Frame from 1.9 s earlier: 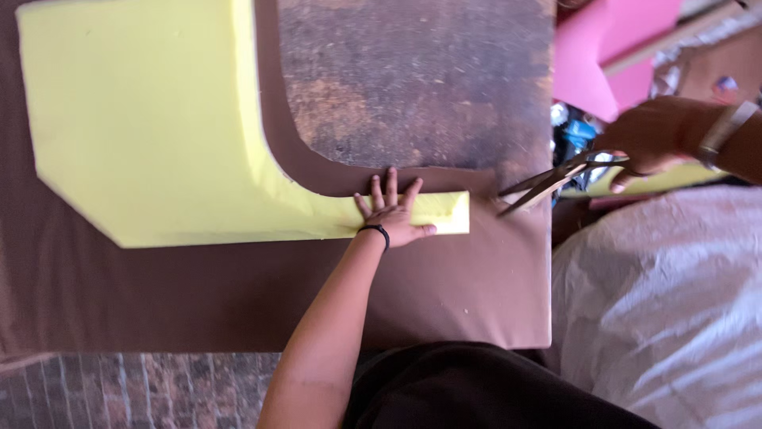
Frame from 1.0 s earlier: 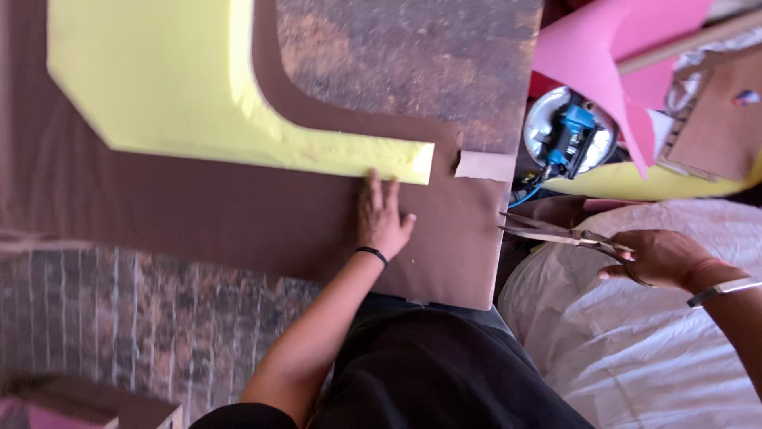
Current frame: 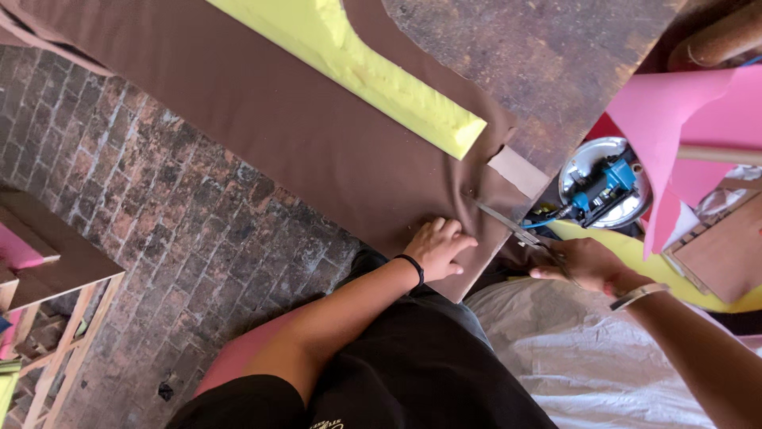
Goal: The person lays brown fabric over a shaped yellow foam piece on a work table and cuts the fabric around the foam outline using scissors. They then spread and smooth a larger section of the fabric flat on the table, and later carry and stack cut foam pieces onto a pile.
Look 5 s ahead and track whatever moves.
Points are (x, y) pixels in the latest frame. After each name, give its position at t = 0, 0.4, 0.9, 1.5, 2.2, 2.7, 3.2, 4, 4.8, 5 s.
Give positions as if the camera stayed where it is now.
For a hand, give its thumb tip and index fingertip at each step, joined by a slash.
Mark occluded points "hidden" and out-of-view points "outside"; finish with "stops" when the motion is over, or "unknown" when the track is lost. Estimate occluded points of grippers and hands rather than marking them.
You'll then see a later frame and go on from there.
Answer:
large metal scissors: (522, 234) (485, 220) (430, 195) (357, 170) (268, 117) (182, 69) (108, 16) outside outside outside
brown fabric panel: (345, 161) (342, 148) (326, 151) (329, 106) (329, 106) (329, 106) outside outside outside outside
left hand: (462, 271)/(475, 243) (430, 269)/(456, 241) (406, 271)/(432, 250) (284, 191)/(242, 136) (225, 181)/(202, 115) (131, 174)/(157, 111) (135, 151)/(173, 113) outside outside outside
right hand: (534, 276)/(548, 259) (491, 255)/(508, 248) (439, 231)/(452, 217) (366, 207)/(397, 203) (270, 149)/(296, 143) (181, 97)/(215, 99) (104, 43)/(141, 46) outside outside outside

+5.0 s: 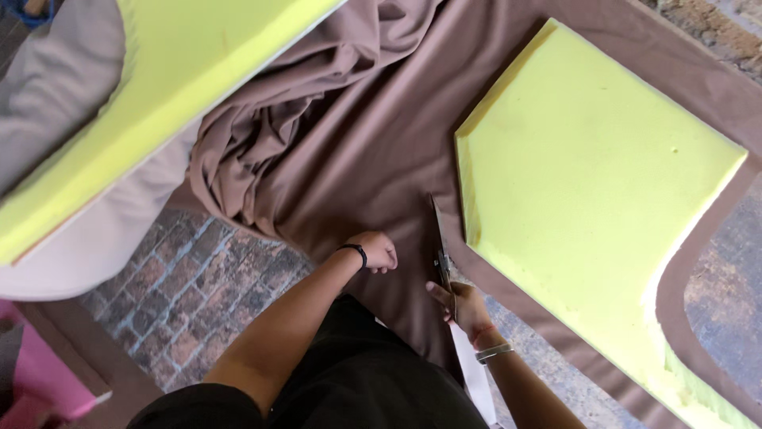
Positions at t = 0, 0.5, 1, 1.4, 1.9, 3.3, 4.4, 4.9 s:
large metal scissors: (442, 260) (441, 206) (434, 167) (435, 139) (462, 102) (541, 6) outside (525, 284)
brown fabric panel: (411, 214) (437, 238) stops
large crumpled brown fabric: (321, 155) (386, 63) (392, 61) (406, 40) (422, 30) (438, 2) stops
left hand: (391, 260)/(393, 262) (391, 131)/(396, 70) (396, 136)/(407, 64) (416, 117)/(426, 49) (445, 97)/(441, 35) (450, 92)/(500, 45) (453, 86)/(503, 36) (463, 115)/(498, 57)
right hand: (429, 283)/(435, 296) (423, 229)/(432, 247) (412, 185)/(411, 204) (405, 147)/(405, 166) (432, 110)/(439, 119) (513, 11)/(499, 36) outside (489, 293)/(485, 306)

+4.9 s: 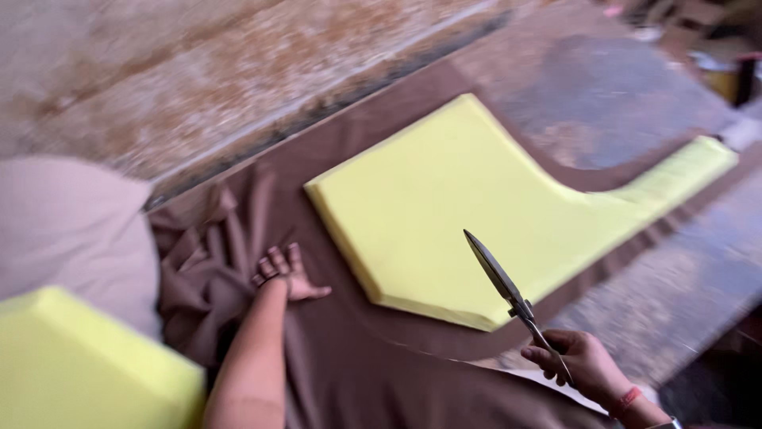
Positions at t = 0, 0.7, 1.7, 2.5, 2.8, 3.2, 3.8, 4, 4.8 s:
large metal scissors: (518, 306) outside outside outside outside (693, 165) (711, 151) (694, 154) (650, 179)
large crumpled brown fabric: (220, 268) outside outside stops
small brown fabric scrap: hidden outside outside (748, 130) (735, 133) (759, 116) outside outside outside
left hand: (329, 292)/(291, 242) (521, 397)/(494, 372) (741, 231)/(735, 221) (738, 148)/(735, 150) (726, 151)/(721, 153) (742, 139)/(737, 138) outside outside (531, 339)/(509, 346)
right hand: (523, 348)/(533, 354) outside outside outside outside (751, 212)/(750, 222) (732, 180)/(725, 187) (718, 180)/(719, 192) (676, 203)/(673, 210)

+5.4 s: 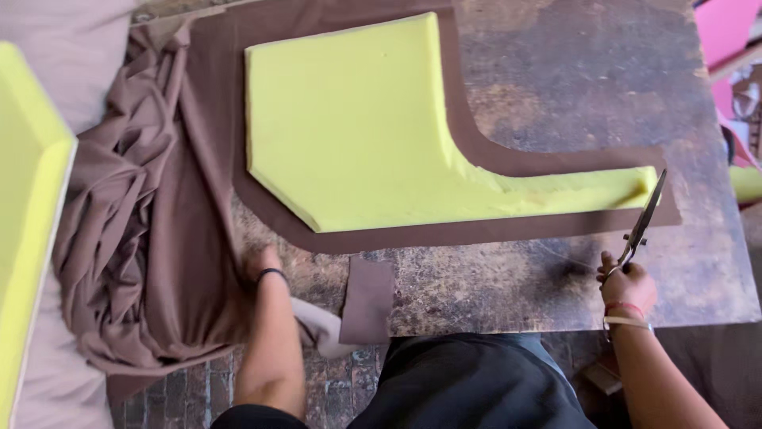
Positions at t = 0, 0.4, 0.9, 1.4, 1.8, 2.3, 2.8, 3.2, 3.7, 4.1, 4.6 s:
large metal scissors: (635, 238) (722, 208) (712, 188) outside (695, 184) (620, 142) (553, 52) (560, 34) (510, 37) (492, 39) (427, 60)
shaped yellow foam piece: (357, 137) (357, 137) (362, 141) (365, 143) (396, 206) (401, 197) (339, 127) stops
brown fabric panel: (399, 237) (403, 243) (417, 239) (429, 244) (458, 313) (445, 316) (445, 316) (347, 92) (356, 83) (350, 75) (321, 61)
left hand: (276, 240)/(260, 245) (308, 237)/(294, 246) (317, 235)/(311, 238) (322, 255)/(322, 264) (351, 321)/(349, 324) (394, 195)/(366, 172) (446, 60)/(457, 33) (470, 47)/(470, 43) (476, 32)/(475, 34) (482, 5)/(478, 12) outside
right hand: (604, 253)/(607, 270) (673, 232)/(688, 241) (655, 205)/(665, 210) (699, 231)/(704, 228) (741, 271)/(750, 276) (618, 172)/(627, 186) (575, 92)/(592, 78) (592, 72)/(596, 58) (541, 71)/(557, 57) (516, 75)/(528, 65) (476, 82)/(474, 72)

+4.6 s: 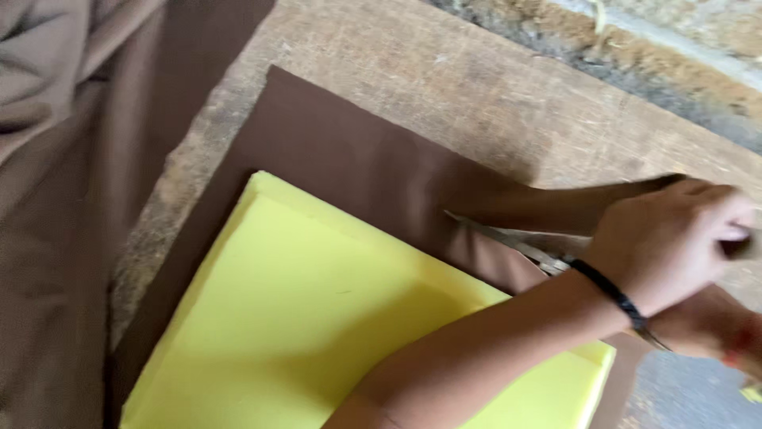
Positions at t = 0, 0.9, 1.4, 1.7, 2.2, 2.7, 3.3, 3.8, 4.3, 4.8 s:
large metal scissors: (542, 256) (459, 208) (390, 179) (356, 163) (329, 141) (334, 112) (660, 224) (638, 254) stops
brown fabric panel: (381, 191) (301, 150) (339, 180) (325, 174) (305, 168) (326, 179) (434, 253) stops
long brown fabric strip: (560, 209) (522, 176) (522, 176) (522, 176) (522, 176) (522, 176) (488, 193) (491, 190) outside outside
left hand: (752, 232)/(725, 227) (432, 190)/(454, 188) (290, 165)/(277, 148) (289, 162)/(273, 147) (291, 164)/(277, 156) (297, 167)/(282, 155) (382, 205)/(392, 189) (397, 215)/(391, 156) outside outside
right hand: (587, 325)/(588, 293) (465, 252)/(492, 234) (408, 227)/(421, 192) (363, 206)/(380, 163) (349, 196)/(374, 159) (351, 168)/(382, 164) (644, 275)/(674, 290) (462, 327)/(485, 293) outside outside

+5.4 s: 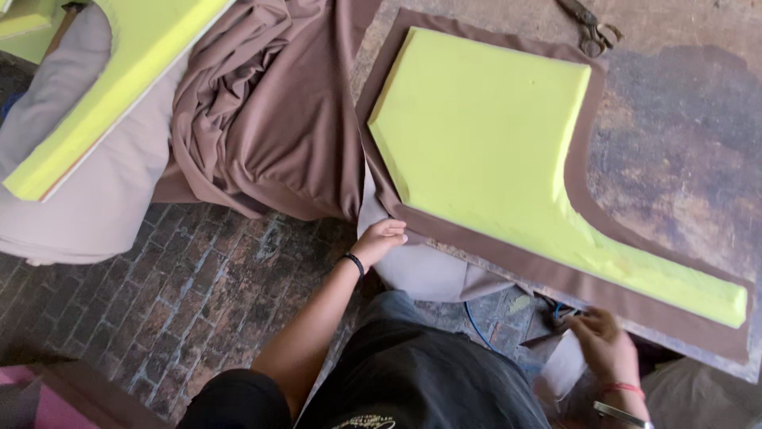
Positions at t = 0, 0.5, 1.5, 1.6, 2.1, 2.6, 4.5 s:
shaped yellow foam piece: (482, 143) (490, 151) (479, 158) (482, 151) (482, 147) (499, 112) (466, 155)
brown fabric panel: (488, 248) (488, 248) (440, 253) (437, 248) (442, 246) (429, 227) outside
large crumpled brown fabric: (274, 119) (277, 103) (268, 81) stops
long brown fabric strip: (560, 361) hidden hidden hidden hidden hidden (538, 317)
left hand: (406, 238)/(405, 223) (372, 206)/(368, 198) (389, 216)/(372, 208) (394, 217)/(371, 202) (393, 202)/(388, 196) (329, 199)/(325, 176) outside
right hand: (570, 319)/(586, 310) (501, 238)/(506, 246) (528, 254)/(509, 253) (530, 246)/(511, 247) (517, 246)/(499, 249) (551, 189)/(539, 193) outside

